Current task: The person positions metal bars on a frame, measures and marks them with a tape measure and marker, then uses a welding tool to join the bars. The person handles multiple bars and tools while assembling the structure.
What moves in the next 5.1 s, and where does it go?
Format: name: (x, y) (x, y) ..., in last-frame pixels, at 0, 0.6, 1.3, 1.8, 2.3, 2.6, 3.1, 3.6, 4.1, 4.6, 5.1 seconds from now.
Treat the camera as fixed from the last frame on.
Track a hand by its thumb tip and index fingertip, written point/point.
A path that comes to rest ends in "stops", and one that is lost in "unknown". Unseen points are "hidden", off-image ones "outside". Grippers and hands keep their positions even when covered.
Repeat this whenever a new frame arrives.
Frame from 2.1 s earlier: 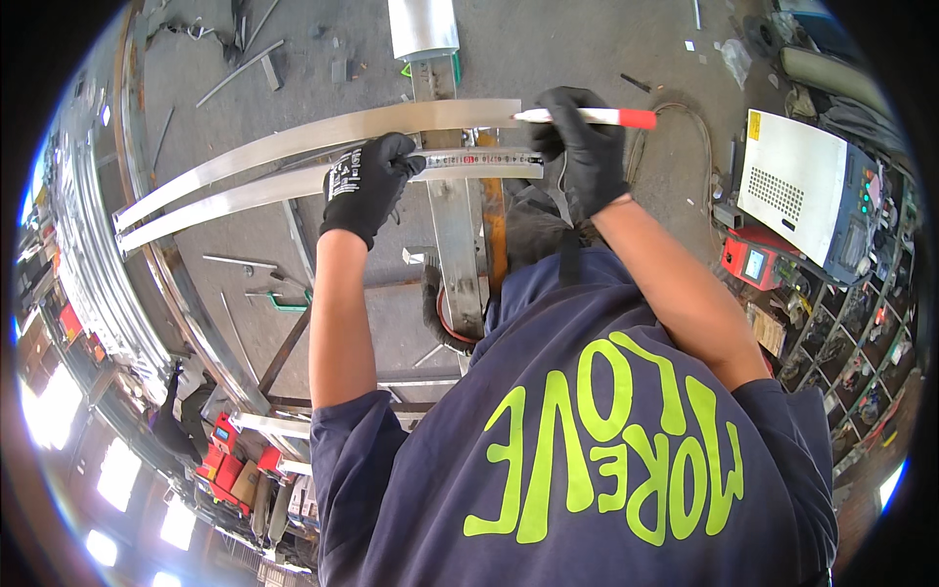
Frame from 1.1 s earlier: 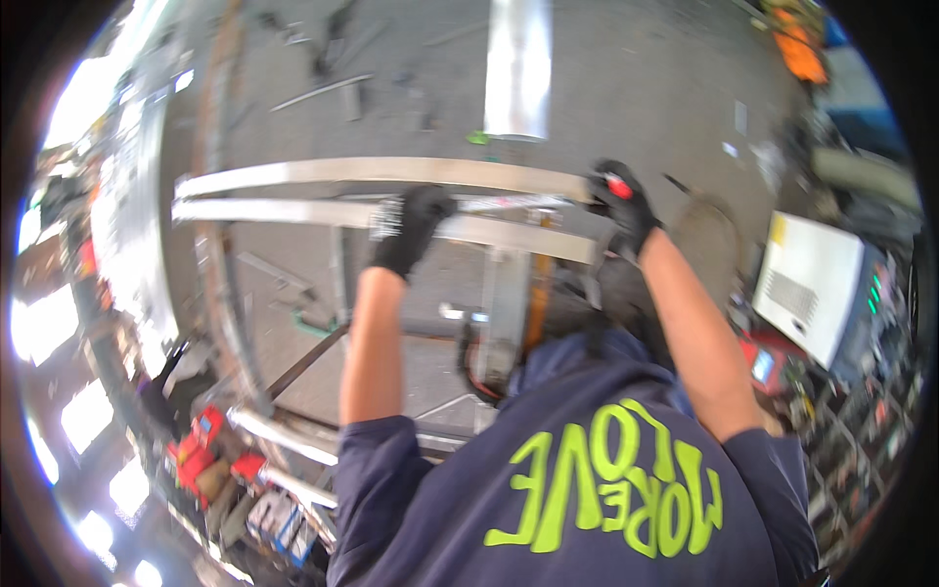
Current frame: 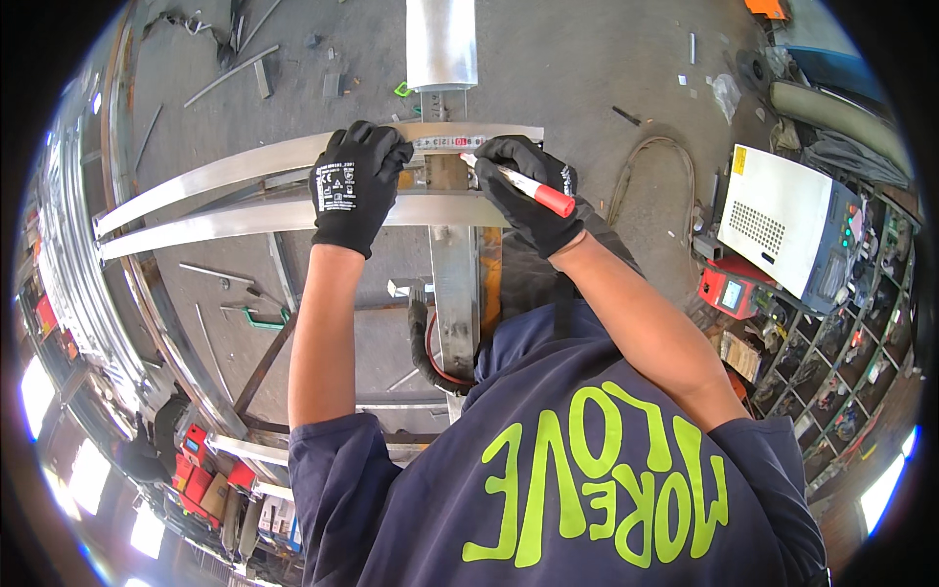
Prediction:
green and black tape measure: (399, 148) (392, 145) (389, 143) (255, 456) (682, 574) outside outside outside outside outside outside
red and white marker: (522, 183) (527, 182) (557, 172) (733, 147) (575, 350) (565, 450) (484, 552) outside (430, 561) (382, 533) (325, 504)
silver metal bar with end bracket: (373, 507) (373, 507) (373, 507) (373, 507) (373, 507) (373, 507) (373, 507) (373, 507) (373, 507) (373, 507) (387, 481)
left hand: (404, 149)/(393, 146) (401, 150)/(395, 145) (403, 150)/(395, 143) (329, 260)/(340, 241) (593, 432)/(564, 385) (628, 451)/(632, 421) (547, 569)/(560, 559) (502, 570)/(498, 562) (456, 565)/(454, 556) (386, 545)/(374, 540) (454, 485)/(437, 482)
right hand: (482, 167)/(487, 156) (486, 166)/(487, 155) (520, 161)/(518, 150) (711, 118)/(687, 94) (575, 371)/(546, 373) (572, 447)/(556, 460) (481, 556)/(471, 555) outside (427, 566)/(438, 559) (379, 537)/(379, 533) (302, 517)/(307, 517)

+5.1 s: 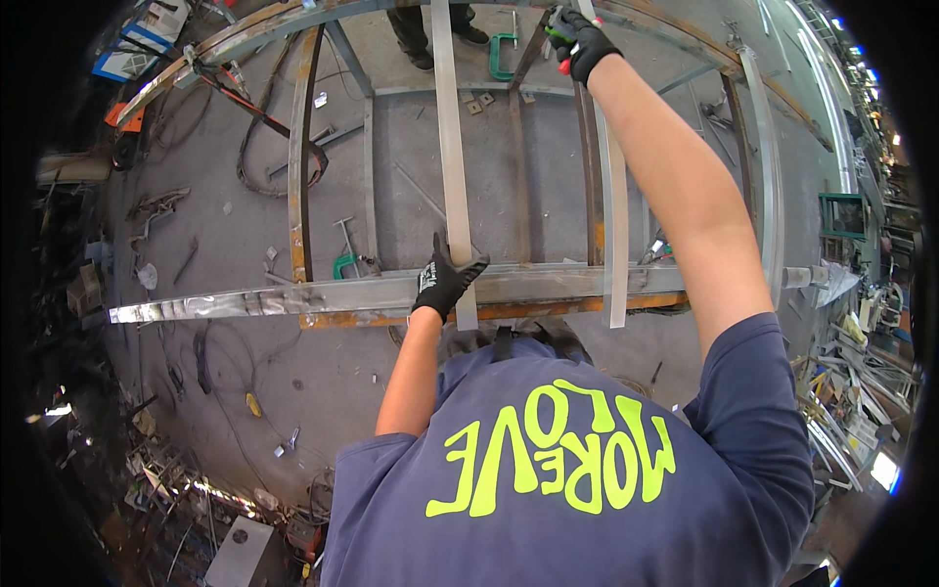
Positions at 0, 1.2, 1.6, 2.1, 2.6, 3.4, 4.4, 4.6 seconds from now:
green and black tape measure: (556, 26) (503, 14) (500, 10) outside stops
red and white marker: (566, 59) (520, 25) (523, 19) (460, 5) (492, 0) hidden hidden hidden
silver metal bar with end bracket: (766, 169) (766, 169) (766, 169) (766, 169) (766, 169) (766, 169) (749, 158) (722, 153)
silver metal bar with end bracket: (452, 147) (444, 115) (453, 127) stops
left hand: (481, 260)/(438, 231) (476, 268)/(436, 236) (443, 263)/(410, 228) (368, 290)/(347, 267) (375, 306)/(357, 284) (344, 343)/(306, 332) (499, 406)/(479, 393) (516, 406)/(497, 395)
right hand: (557, 10)/(552, 15) outside outside outside outside/(498, 3) (723, 207)/(749, 207) (727, 241)/(741, 223) (717, 242)/(725, 216)

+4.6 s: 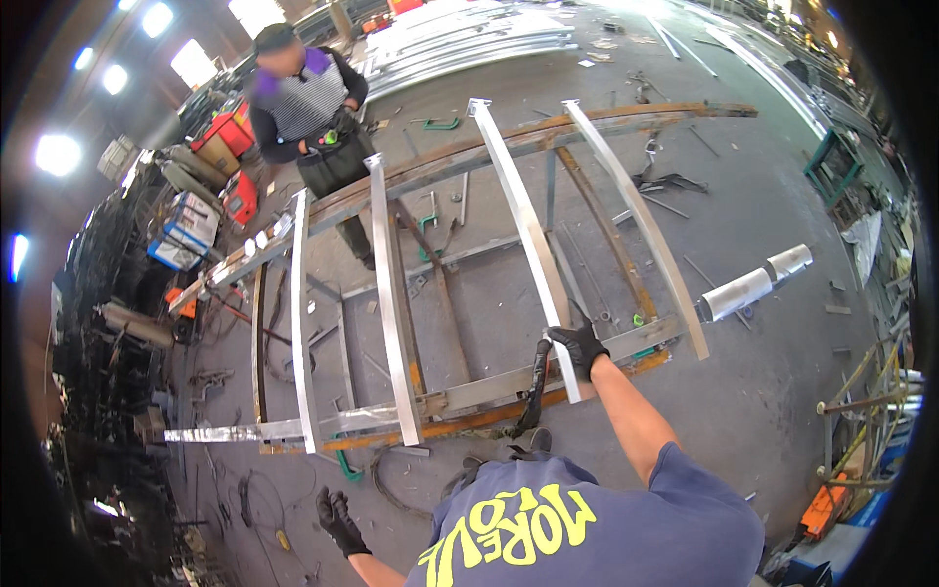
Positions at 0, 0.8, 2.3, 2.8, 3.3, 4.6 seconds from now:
silver metal bar with end bracket: (530, 235) (482, 260) (476, 245) stops
silver metal bar with end bracket: (646, 220) (646, 220) (549, 211) (540, 214) stops
silver metal bar with end bracket: (387, 298) (387, 298) (387, 298) (387, 298) (387, 298) (388, 278)
silver metal bar with end bracket: (299, 323) (299, 323) (299, 323) (299, 323) (299, 323) (295, 303)
left hand: (335, 487)/(326, 478) (368, 473)/(361, 462) (421, 523)/(428, 519) (425, 549)/(426, 549) (309, 479)/(292, 478) (334, 362)/(318, 358)
right hand: (556, 329)/(573, 295) (487, 346)/(507, 299) (562, 318)/(577, 287) (564, 329)/(584, 296) (511, 358)/(541, 325) (418, 347)/(440, 331)

